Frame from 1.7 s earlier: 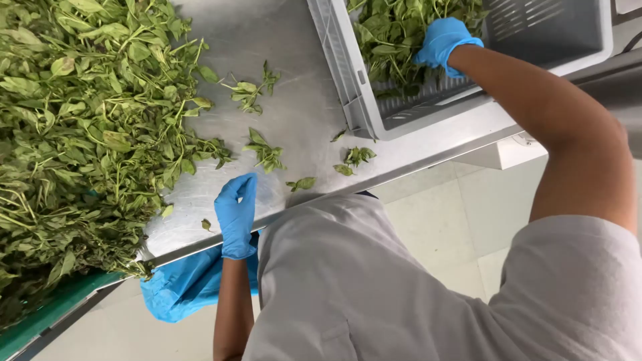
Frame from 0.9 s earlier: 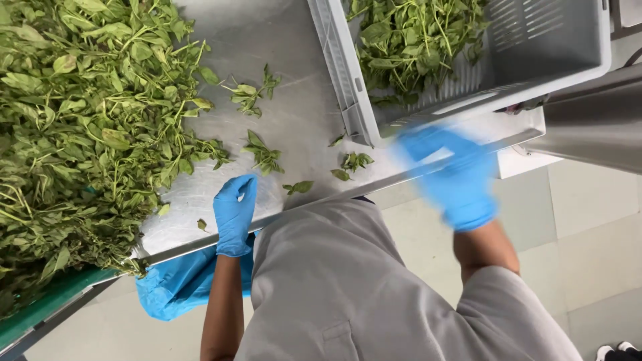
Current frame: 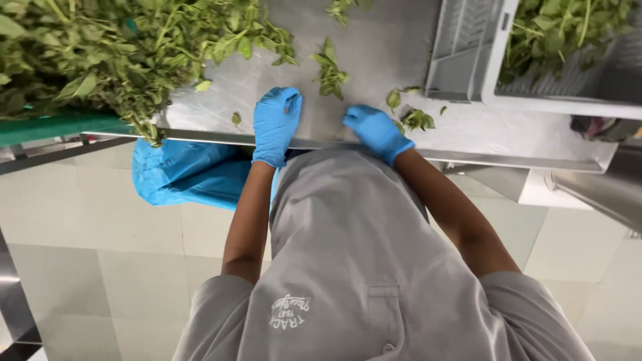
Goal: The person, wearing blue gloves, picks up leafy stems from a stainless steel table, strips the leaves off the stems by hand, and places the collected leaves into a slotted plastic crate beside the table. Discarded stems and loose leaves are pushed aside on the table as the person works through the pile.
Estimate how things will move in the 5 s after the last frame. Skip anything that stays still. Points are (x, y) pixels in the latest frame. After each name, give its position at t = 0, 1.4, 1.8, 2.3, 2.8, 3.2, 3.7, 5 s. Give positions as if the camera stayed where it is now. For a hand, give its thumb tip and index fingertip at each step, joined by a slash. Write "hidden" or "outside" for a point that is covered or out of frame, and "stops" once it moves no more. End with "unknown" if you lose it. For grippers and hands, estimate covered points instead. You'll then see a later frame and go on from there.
leafy green sprig: (329, 72) (322, 79) (316, 77) (328, 89) (341, 89) (348, 88) (341, 95) outside
left hand: (299, 97)/(296, 95) (300, 89)/(294, 80) (308, 92)/(304, 83) (296, 101)/(296, 85) (307, 102)/(305, 87) (340, 103)/(331, 93) (343, 115)/(334, 107) (331, 75)/(325, 63)
right hand: (353, 129)/(345, 123) (352, 92)/(350, 80) (331, 88)/(340, 77) (344, 98)/(341, 86) (366, 92)/(364, 71) (358, 96)/(358, 74) (350, 109)/(348, 100) (557, 17)/outside

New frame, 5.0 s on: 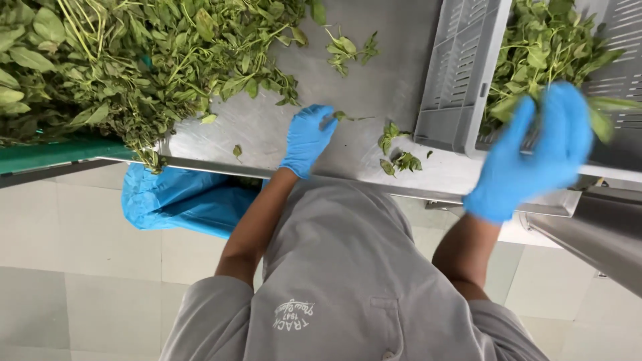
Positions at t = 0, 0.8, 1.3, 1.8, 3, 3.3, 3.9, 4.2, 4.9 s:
small broad-leaved sprig: (341, 51) (343, 72) (355, 115) (378, 142) (384, 141) (384, 141) (384, 141) (384, 141) hidden
small dark green sprig: (369, 47) (363, 70) hidden hidden hidden hidden hidden hidden hidden
left hand: (335, 119)/(331, 108) (313, 132)/(310, 126) (338, 86)/(349, 76) (325, 85)/(327, 81) (335, 185)/(330, 173) (334, 200)/(334, 185) (286, 193)/(265, 148) (293, 170)/(276, 132) (295, 173)/(287, 147)
right hand: (525, 97)/(556, 81) (340, 88)/(336, 70) (354, 130)/(347, 117) (389, 148)/(384, 135) (344, 178)/(346, 174) (335, 203)/(337, 195) (535, 134)/(613, 115) (388, 157)/(400, 132) (533, 130)/(588, 105)

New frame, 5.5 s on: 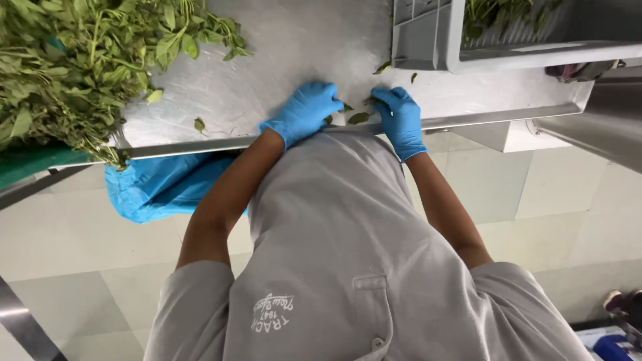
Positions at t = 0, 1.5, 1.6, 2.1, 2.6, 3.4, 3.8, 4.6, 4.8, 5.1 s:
clump of dark leaf scraps: (375, 100) (246, 85) (205, 108) hidden hidden hidden hidden hidden hidden hidden
bunch of leafy stems: hidden hidden hidden hidden outside outside outside (293, 48) (279, 62) (269, 54)
left hand: (329, 116)/(338, 107) (287, 80)/(277, 54) (239, 94)/(224, 72) (178, 166)/(164, 164) (116, 75)/(76, 61) (166, 38)/(136, 22) outside (274, 83)/(258, 51) (240, 61)/(225, 43) (280, 93)/(261, 64)
right hand: (377, 105)/(375, 88) (325, 96)/(323, 84) (315, 98)/(312, 87) (278, 93)/(275, 81) (133, 39)/outside outside outside (327, 80)/(343, 33) (349, 53)/(356, 23) (352, 122)/(367, 84)

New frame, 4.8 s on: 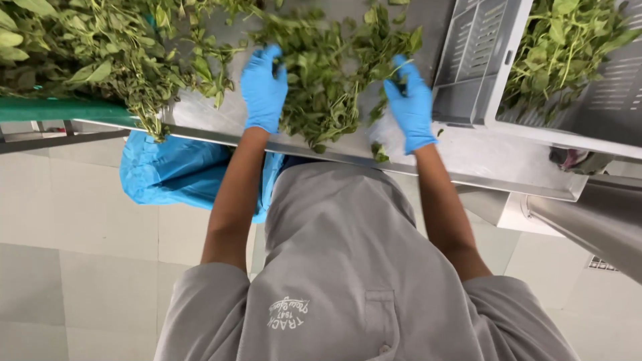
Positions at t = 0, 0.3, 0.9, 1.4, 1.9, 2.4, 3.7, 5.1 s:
bunch of leafy stems: (331, 75) (325, 66) (325, 67) (312, 53) (312, 53) (312, 53) (312, 53) (292, 26)
long stem with pointed leaves: hidden hidden hidden (372, 61) (376, 71) (384, 73) (504, 98) (414, 99)
left hand: (287, 68)/(279, 50) (315, 106)/(306, 76) (318, 119)/(313, 79) (336, 93)/(327, 66) (368, 95)/(363, 89) (370, 96)/(360, 88) (393, 138)/(394, 135) (321, 83)/(325, 60)
right hand: (384, 87)/(397, 63) (369, 150)/(390, 120) (349, 140)/(345, 110) (378, 89)/(378, 76) (368, 99)/(372, 78) (393, 83)/(388, 77) (491, 116)/(477, 121) (405, 113)/(400, 106)

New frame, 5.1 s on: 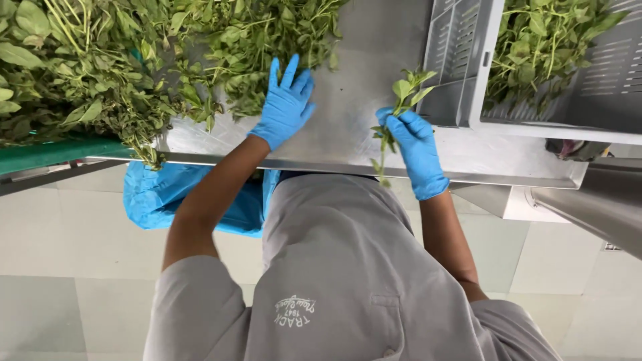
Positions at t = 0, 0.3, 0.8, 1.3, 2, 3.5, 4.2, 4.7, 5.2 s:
long stem with pointed leaves: (398, 108) (374, 108) (360, 107) (365, 113) (443, 107) (402, 100) (445, 78) (397, 106) (365, 111)
left hand: (310, 100)/(312, 78) (365, 108)/(364, 89) (351, 111)/(348, 98) (349, 113)/(343, 98) (366, 106)/(359, 115) (359, 120)/(356, 102) (399, 138)/(397, 122) (375, 107)/(376, 91) (347, 117)/(345, 99)
right hand: (390, 123)/(385, 116) (370, 126)/(369, 118) (371, 111)/(369, 103) (368, 117)/(369, 116) (449, 96)/(438, 95) (368, 132)/(376, 121) (410, 127)/(406, 94) (403, 132)/(400, 114) (397, 123)/(386, 91)

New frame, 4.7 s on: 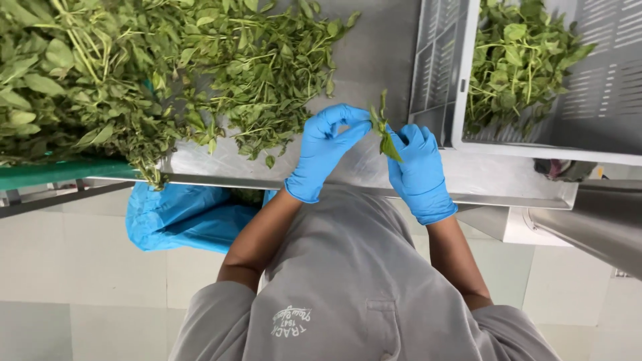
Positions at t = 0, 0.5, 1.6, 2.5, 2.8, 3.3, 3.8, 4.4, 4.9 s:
long stem with pointed leaves: (383, 128) (354, 133) hidden hidden hidden hidden hidden hidden hidden
short leafy stem: hidden hidden (295, 95) (357, 180) (380, 128) (503, 104) (518, 81) hidden hidden
left hand: (364, 130)/(364, 116) (338, 139)/(337, 123) (285, 103)/(285, 91) (340, 183)/(343, 177) (342, 133)/(351, 139) (342, 146)/(339, 140) (360, 195)/(370, 153) (261, 138)/(255, 132) (314, 153)/(313, 139)
right hand: (390, 152)/(386, 136) (384, 144)/(372, 115) (359, 143)/(366, 117) (370, 182)/(363, 181) (420, 117)/(373, 108) (502, 116)/(497, 101) (503, 100)/(495, 81) (414, 102)/(458, 51) (320, 150)/(316, 122)

